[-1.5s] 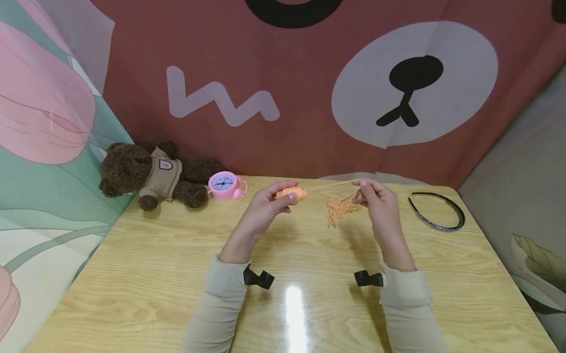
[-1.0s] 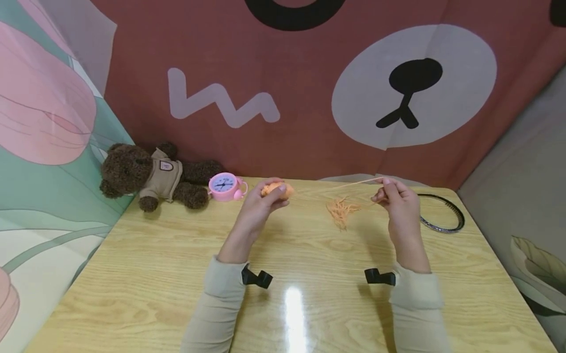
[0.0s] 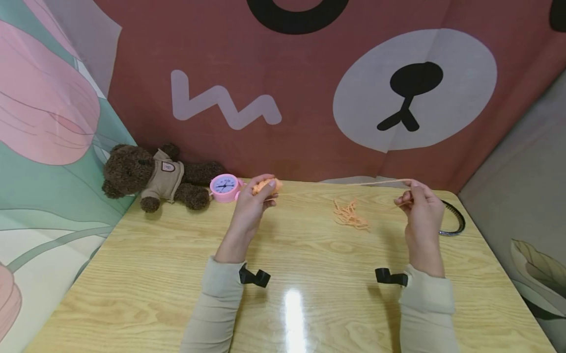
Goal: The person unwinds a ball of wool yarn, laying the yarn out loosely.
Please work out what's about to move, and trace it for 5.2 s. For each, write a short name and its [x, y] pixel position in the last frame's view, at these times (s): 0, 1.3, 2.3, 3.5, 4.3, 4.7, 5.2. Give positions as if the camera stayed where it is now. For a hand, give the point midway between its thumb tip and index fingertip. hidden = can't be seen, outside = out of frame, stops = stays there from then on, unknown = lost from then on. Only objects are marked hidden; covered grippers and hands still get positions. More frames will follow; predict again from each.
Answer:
orange yarn ball: [267, 186] [301, 204] [283, 193] [277, 193] [274, 192] [282, 196] [296, 209]
left hand: [276, 180] [310, 199] [293, 187] [288, 188] [286, 187] [296, 194] [306, 209]
right hand: [411, 180] [327, 211] [360, 196] [419, 186] [416, 185] [391, 182] [324, 204]

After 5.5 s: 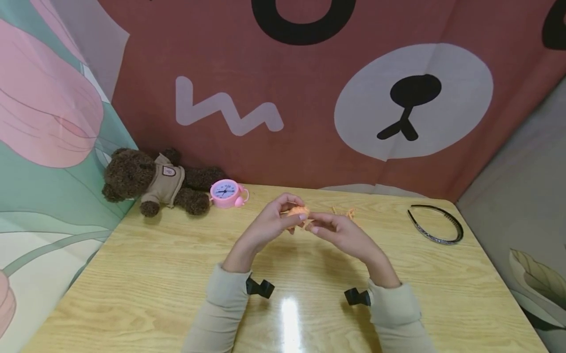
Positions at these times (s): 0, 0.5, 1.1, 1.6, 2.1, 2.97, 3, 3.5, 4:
orange yarn ball: [299, 214] [283, 201] [285, 208] [282, 202] [280, 199] [276, 196] [276, 196] [281, 196] [300, 210]
left hand: [308, 212] [291, 195] [294, 199] [290, 201] [287, 196] [280, 188] [280, 188] [286, 193] [306, 203]
right hand: [311, 222] [331, 213] [356, 199] [387, 190] [419, 190] [436, 193] [436, 193] [398, 196] [342, 202]

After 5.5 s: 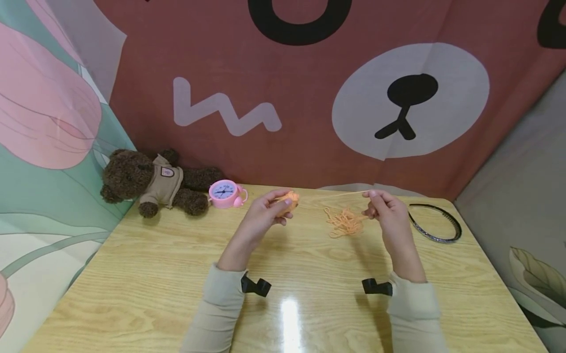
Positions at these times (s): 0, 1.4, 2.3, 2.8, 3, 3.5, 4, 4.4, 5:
orange yarn ball: [288, 200] [270, 193] [275, 199] [293, 204] [284, 200] [278, 196] [274, 193] [269, 190] [273, 192]
left hand: [295, 197] [278, 190] [278, 191] [292, 195] [289, 190] [282, 191] [278, 190] [271, 187] [276, 188]
right hand: [369, 193] [430, 193] [400, 191] [300, 220] [308, 224] [337, 205] [388, 191] [428, 190] [422, 193]

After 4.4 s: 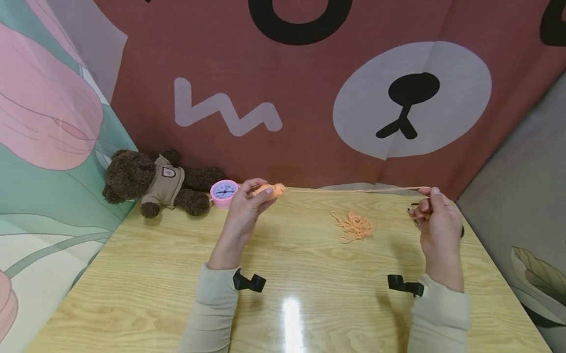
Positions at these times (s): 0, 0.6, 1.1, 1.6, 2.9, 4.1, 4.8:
orange yarn ball: [270, 190] [274, 192] [294, 206] [285, 200] [271, 186] [271, 196] [286, 200]
left hand: [272, 187] [277, 188] [296, 199] [288, 195] [269, 182] [279, 189] [297, 199]
right hand: [430, 189] [423, 193] [309, 207] [344, 195] [422, 186] [406, 194] [338, 200]

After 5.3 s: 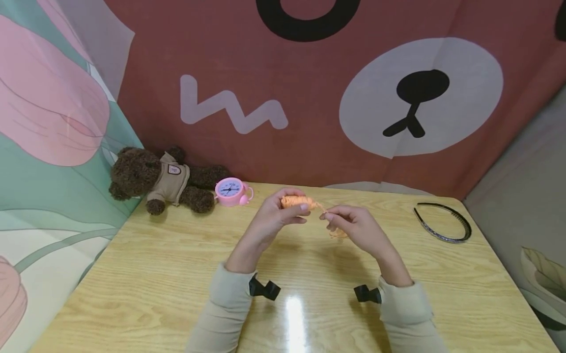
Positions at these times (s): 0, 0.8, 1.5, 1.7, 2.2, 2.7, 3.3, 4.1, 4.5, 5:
orange yarn ball: [298, 203] [290, 198] [283, 192] [279, 190] [280, 190] [278, 188] [296, 198] [296, 202] [294, 201] [287, 197]
left hand: [309, 202] [302, 195] [293, 188] [290, 186] [290, 186] [285, 182] [305, 193] [307, 198] [304, 197] [297, 193]
right hand: [326, 216] [371, 193] [406, 187] [416, 187] [453, 187] [454, 188] [337, 199] [362, 190] [397, 183] [402, 182]

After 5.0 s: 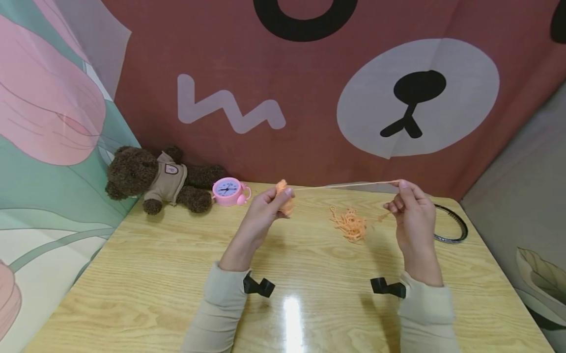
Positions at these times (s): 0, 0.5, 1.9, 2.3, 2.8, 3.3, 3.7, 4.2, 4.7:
orange yarn ball: [285, 197] [280, 190] [263, 181] [258, 180] [264, 183] [291, 196] [298, 201] [291, 198] [284, 196]
left hand: [295, 193] [290, 185] [265, 177] [260, 175] [266, 177] [298, 193] [306, 199] [300, 195] [293, 191]
right hand: [399, 182] [409, 181] [491, 198] [513, 208] [480, 199] [368, 190] [316, 208] [348, 196] [384, 186]

